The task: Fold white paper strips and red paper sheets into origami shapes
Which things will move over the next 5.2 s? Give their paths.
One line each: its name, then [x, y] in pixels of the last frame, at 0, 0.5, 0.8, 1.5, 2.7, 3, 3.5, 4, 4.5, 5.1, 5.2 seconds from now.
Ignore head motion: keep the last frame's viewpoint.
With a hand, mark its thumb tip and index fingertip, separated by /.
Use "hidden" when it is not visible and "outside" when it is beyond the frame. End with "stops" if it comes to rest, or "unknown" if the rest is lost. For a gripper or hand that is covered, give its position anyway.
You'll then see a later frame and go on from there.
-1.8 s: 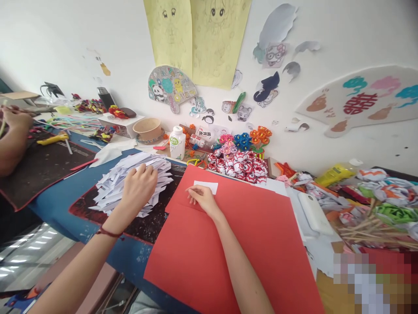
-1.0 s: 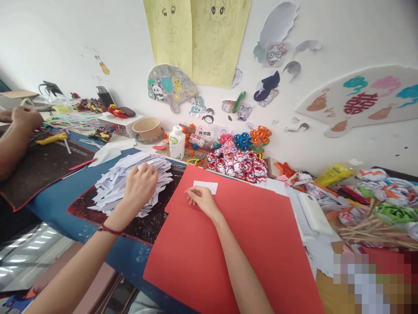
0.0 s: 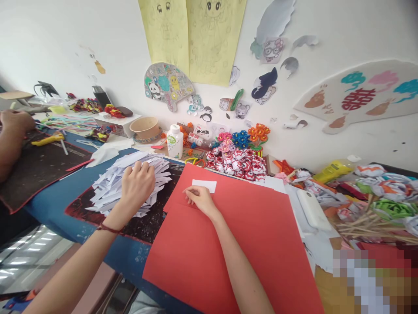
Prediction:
small white paper piece: [205, 185] [205, 185] [205, 185] [205, 185] [205, 185] [200, 186] [201, 186] [201, 188] [199, 189] [225, 187] [227, 191]
left hand: [151, 174]/[151, 177] [151, 176]/[151, 180] [147, 174]/[149, 179] [148, 176]/[151, 180] [188, 222]/[184, 225] [187, 209]/[184, 217] [143, 202]/[143, 200] [169, 209]/[171, 213] [187, 194]/[185, 183] [224, 179]/[224, 177] [229, 183]/[229, 181]
right hand: [186, 191]/[183, 194] [186, 192]/[183, 194] [185, 191]/[183, 194] [185, 191]/[183, 195] [186, 190]/[183, 193] [201, 184]/[198, 180] [203, 187]/[202, 183] [200, 189]/[202, 183] [201, 184]/[201, 184] [228, 184]/[226, 186] [229, 186]/[227, 189]

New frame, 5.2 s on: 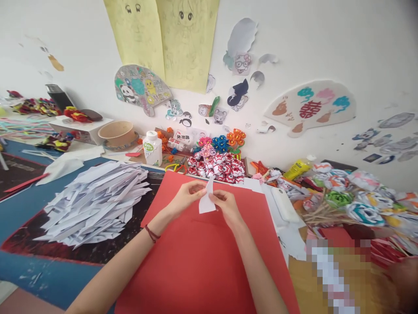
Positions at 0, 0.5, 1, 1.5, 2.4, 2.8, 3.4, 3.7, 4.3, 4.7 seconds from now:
small white paper piece: [208, 198] [202, 198] [203, 196] [203, 201] [203, 203] [203, 204] [199, 210] [199, 212] [211, 206] [223, 199]
left hand: [209, 191]/[209, 188] [210, 191]/[204, 197] [207, 190]/[206, 198] [209, 194]/[208, 199] [208, 194]/[208, 199] [207, 193]/[207, 199] [207, 194]/[205, 200] [208, 196]/[205, 204] [213, 200]/[209, 208] [213, 202]/[209, 211]
right hand: [210, 193]/[208, 196] [206, 195]/[201, 202] [203, 199]/[202, 202] [211, 193]/[211, 194] [211, 194]/[210, 198] [211, 194]/[210, 198] [207, 197]/[209, 203] [209, 198]/[208, 205] [219, 193]/[219, 198] [233, 189]/[234, 193]

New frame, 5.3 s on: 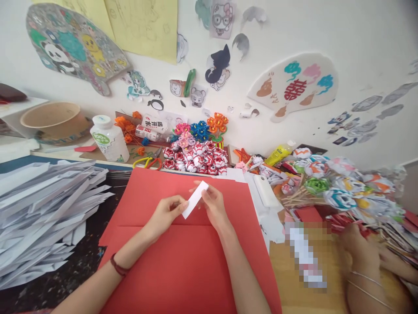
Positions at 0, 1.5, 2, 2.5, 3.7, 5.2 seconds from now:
small white paper piece: [195, 200] [182, 212] [185, 212] [185, 213] [186, 214] [185, 202]
left hand: [190, 202]/[187, 212] [180, 194]/[180, 200] [184, 198]/[187, 197] [184, 198]/[187, 199] [180, 204]/[184, 203] [180, 193]/[181, 194]
right hand: [202, 190]/[196, 186] [191, 199]/[192, 203] [192, 197]/[187, 199] [193, 199]/[186, 198] [198, 200]/[187, 199] [195, 195]/[196, 201]

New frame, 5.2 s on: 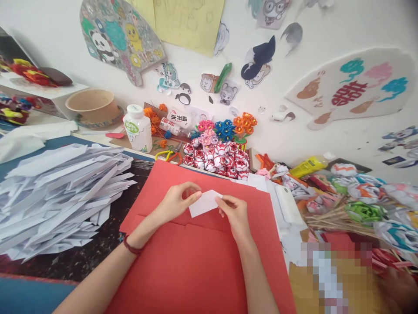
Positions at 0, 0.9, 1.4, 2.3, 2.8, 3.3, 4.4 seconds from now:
small white paper piece: [205, 203] [202, 213] stops
left hand: [202, 193]/[201, 193] [200, 199]/[200, 201] [203, 197]/[205, 202] [203, 204]/[202, 206] [201, 205]/[203, 204] [198, 206]/[204, 203] [199, 204]/[204, 201]
right hand: [216, 198]/[217, 204] [209, 201]/[209, 203] [214, 200]/[210, 201] [213, 204]/[206, 202] [212, 202]/[206, 201] [213, 202]/[205, 200] [217, 204]/[211, 195]

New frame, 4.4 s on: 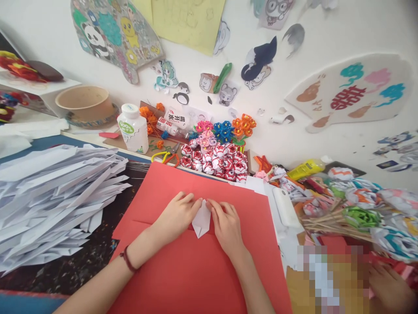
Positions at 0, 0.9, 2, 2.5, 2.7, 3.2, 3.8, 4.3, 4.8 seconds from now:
left hand: [197, 208]/[202, 205] [207, 205]/[203, 207] [200, 213]/[200, 212] [199, 211]/[201, 212] [200, 210]/[202, 211] [198, 210]/[205, 214] [202, 219]/[205, 217] [201, 221]/[200, 222] [195, 222]/[201, 219]
right hand: [215, 209]/[209, 200] [212, 207]/[208, 206] [214, 212]/[216, 217] [215, 216]/[214, 218] [215, 216]/[212, 215] [217, 216]/[211, 215] [220, 220]/[211, 215] [218, 222]/[210, 219] [232, 233]/[211, 219]

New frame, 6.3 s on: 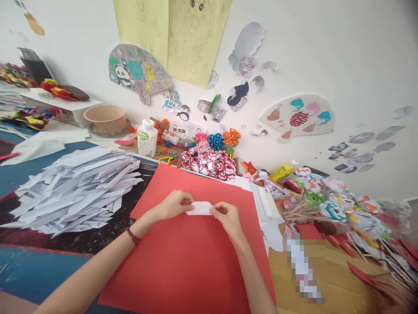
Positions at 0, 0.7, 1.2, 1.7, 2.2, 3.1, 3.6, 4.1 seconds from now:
left hand: [196, 207]/[191, 210] [197, 200]/[195, 203] [195, 200]/[200, 198] [197, 202]/[202, 202] [196, 202]/[201, 205] [195, 202]/[200, 201] [198, 203]/[197, 204] [194, 205]/[193, 208]
right hand: [211, 207]/[212, 211] [208, 205]/[207, 210] [210, 206]/[206, 203] [213, 205]/[205, 206] [210, 206]/[204, 203] [212, 209]/[204, 208] [208, 209]/[206, 209] [214, 208]/[208, 211]

